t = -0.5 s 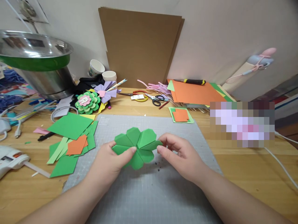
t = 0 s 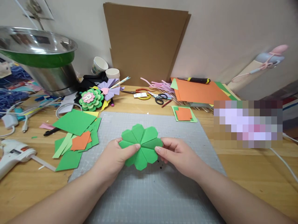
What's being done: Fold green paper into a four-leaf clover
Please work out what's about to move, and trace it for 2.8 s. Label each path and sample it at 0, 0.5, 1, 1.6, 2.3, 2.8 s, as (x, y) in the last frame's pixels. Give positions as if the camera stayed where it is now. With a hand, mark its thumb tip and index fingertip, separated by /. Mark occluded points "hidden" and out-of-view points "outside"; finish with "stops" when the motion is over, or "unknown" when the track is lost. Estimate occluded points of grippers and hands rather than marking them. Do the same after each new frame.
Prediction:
green folded paper clover: (141, 147) (143, 149) (144, 151) (144, 152) (142, 150) (142, 151)
left hand: (143, 143)/(144, 143) (146, 147)/(147, 147) (147, 150)/(146, 149) (147, 151)/(147, 151) (145, 147)/(145, 148) (145, 148)/(145, 148)
right hand: (155, 147)/(160, 157) (158, 141)/(162, 149) (158, 139)/(157, 143) (156, 141)/(156, 150) (154, 145)/(158, 150) (153, 147)/(160, 154)

